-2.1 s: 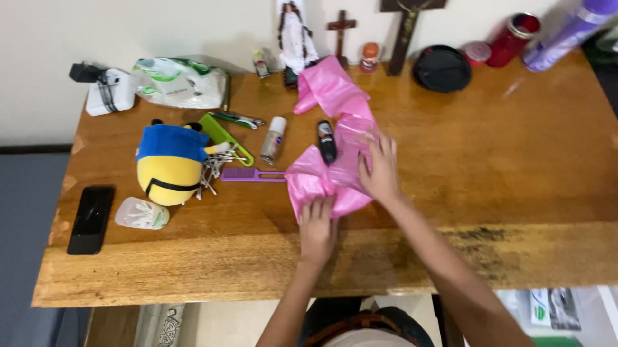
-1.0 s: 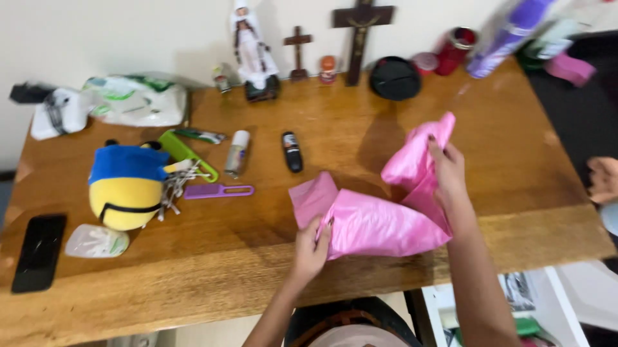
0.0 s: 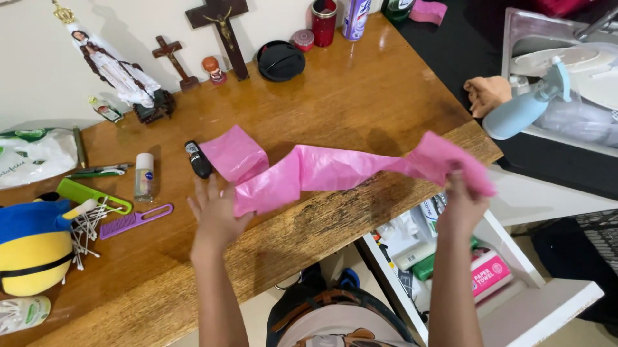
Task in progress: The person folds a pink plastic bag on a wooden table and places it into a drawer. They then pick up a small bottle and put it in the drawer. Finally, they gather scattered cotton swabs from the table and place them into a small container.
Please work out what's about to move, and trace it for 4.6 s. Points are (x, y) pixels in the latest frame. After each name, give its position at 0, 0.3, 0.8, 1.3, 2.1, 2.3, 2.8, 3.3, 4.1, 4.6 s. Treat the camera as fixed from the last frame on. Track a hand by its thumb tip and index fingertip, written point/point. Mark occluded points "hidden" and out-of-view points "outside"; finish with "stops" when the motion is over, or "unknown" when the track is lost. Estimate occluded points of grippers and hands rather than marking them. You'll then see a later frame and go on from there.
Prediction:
pink plastic bag: (328, 168) (306, 174) (271, 178) (284, 192) (265, 190) (261, 189) (264, 191) (284, 184) (275, 203) (292, 203)
left hand: (253, 212)/(237, 180) (341, 212)/(343, 200) (303, 207)/(303, 198) (262, 203)/(264, 188) (283, 193)/(280, 183) (285, 197)/(289, 192) (293, 197)/(291, 185) (294, 192)/(294, 180) (327, 209)/(336, 198) (359, 223)/(355, 209)
right hand: (464, 170)/(466, 167) (363, 212)/(368, 202) (317, 258)/(325, 219) (362, 197)/(356, 192) (317, 228)/(309, 215) (317, 223)/(311, 217) (319, 234)/(315, 220) (350, 193)/(344, 190) (340, 209)/(338, 193) (375, 207)/(393, 190)

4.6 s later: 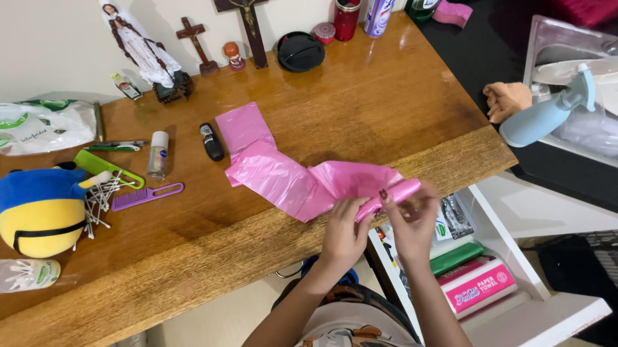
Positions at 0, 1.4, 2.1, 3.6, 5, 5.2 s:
pink plastic bag: (307, 188) (417, 121) (318, 143) (268, 148) (315, 130) (314, 127)
left hand: (371, 214)/(368, 200) (295, 84)/(302, 72) (325, 185)/(327, 182) (294, 171)/(306, 172) (314, 221)/(317, 202) (315, 226)/(317, 197)

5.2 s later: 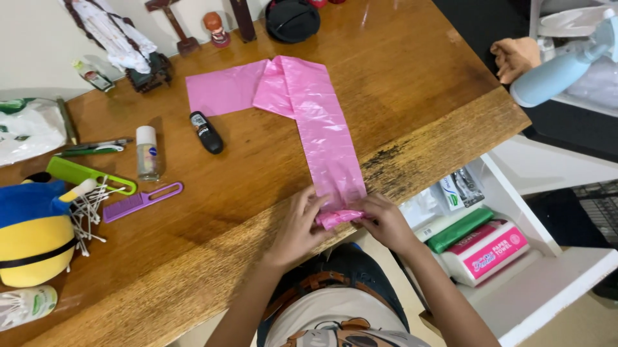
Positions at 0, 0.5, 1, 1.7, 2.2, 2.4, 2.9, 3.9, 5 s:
pink plastic bag: (319, 120) (316, 122) (316, 118) (325, 120) (325, 118) (324, 117) (327, 121) (364, 167) (342, 133)
left hand: (331, 229)/(330, 198) (331, 228)/(334, 211) (336, 221)/(326, 197) (326, 205)/(328, 195) (330, 204)/(329, 194) (323, 193)/(318, 189) (327, 197)/(330, 190) (349, 138)/(364, 148) (319, 112)/(309, 82)
right hand: (356, 222)/(351, 207) (352, 217)/(345, 204) (348, 212)/(342, 198) (344, 208)/(342, 196) (348, 197)/(346, 187) (334, 212)/(337, 194) (345, 203)/(345, 190) (389, 272)/(371, 261) (332, 242)/(323, 228)

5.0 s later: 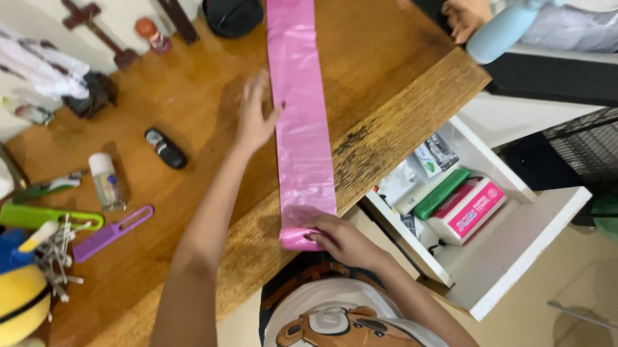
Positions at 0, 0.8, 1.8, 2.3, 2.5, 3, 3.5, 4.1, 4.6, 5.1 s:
pink plastic bag: (301, 125) (289, 146) (293, 181) (281, 168) (280, 162) (274, 151) (279, 147) (285, 131) stops
left hand: (277, 105)/(259, 77) (280, 254)/(281, 244) (274, 260)/(273, 252) (269, 246)/(271, 236) (270, 238)/(269, 226) (268, 237)/(261, 226) (267, 236)/(264, 228) (270, 223)/(270, 213) (272, 213)/(268, 208) (274, 217)/(272, 207)
right hand: (313, 237)/(302, 225) (300, 259)/(293, 242) (298, 270)/(294, 259) (285, 268)/(283, 251) (281, 262)/(281, 247) (280, 250)/(274, 229) (283, 245)/(285, 235) (283, 238)/(280, 223) (283, 241)/(281, 222) (280, 236)/(280, 220)

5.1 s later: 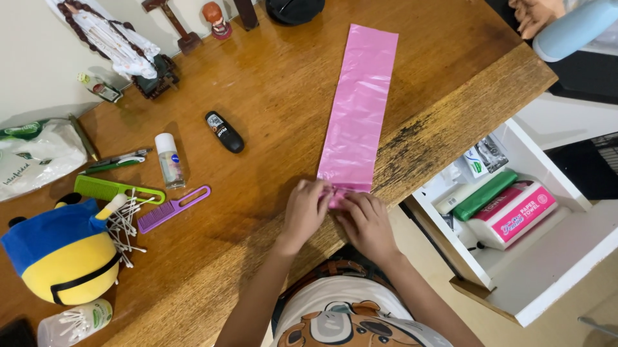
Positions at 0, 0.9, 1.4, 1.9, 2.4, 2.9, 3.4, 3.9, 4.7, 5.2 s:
pink plastic bag: (358, 116) (373, 127) (366, 136) (378, 142) (373, 148) (370, 148) (382, 160) (380, 163) (376, 171) (375, 174)
left hand: (332, 197)/(330, 188) (339, 197)/(338, 187) (341, 192)/(337, 182) (348, 187)/(347, 177) (350, 190)/(346, 186) (353, 193)/(353, 183) (357, 193)/(357, 178) (357, 191)/(358, 176) (353, 185)/(351, 173) (357, 185)/(353, 168)
right hand: (342, 216)/(344, 199) (357, 202)/(357, 192) (350, 214)/(354, 202) (356, 213)/(361, 197) (359, 212)/(363, 195) (362, 204)/(369, 184) (370, 201)/(376, 186) (372, 195)/(377, 180) (379, 195)/(391, 181) (385, 185)/(392, 178)

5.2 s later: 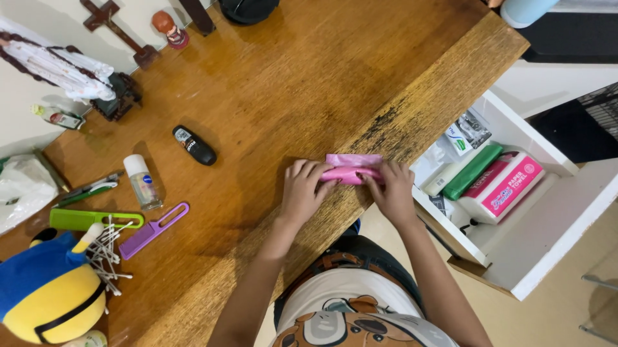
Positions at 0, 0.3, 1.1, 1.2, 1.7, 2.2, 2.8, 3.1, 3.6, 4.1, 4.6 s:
pink plastic bag: (351, 171) (343, 169) (349, 178) (360, 185) (426, 221) (459, 173) (467, 152) (463, 158) stops
left hand: (336, 183)/(330, 165) (330, 173)/(322, 158) (347, 178)/(346, 165) (363, 184)/(361, 167) (432, 217)/(443, 188) (428, 227)/(436, 200) (424, 221)/(439, 207) (422, 220)/(432, 203) (429, 203)/(432, 184) (269, 238)/(268, 224) (184, 266)/(185, 255)
right hand: (364, 179)/(371, 170) (354, 184)/(359, 167) (360, 195)/(362, 175) (366, 202)/(371, 184) (434, 230)/(427, 221) (456, 180)/(473, 174) (446, 173)/(474, 155) (442, 178)/(469, 163) (442, 190)/(435, 183) (282, 220)/(273, 212) (180, 181)/(178, 148)

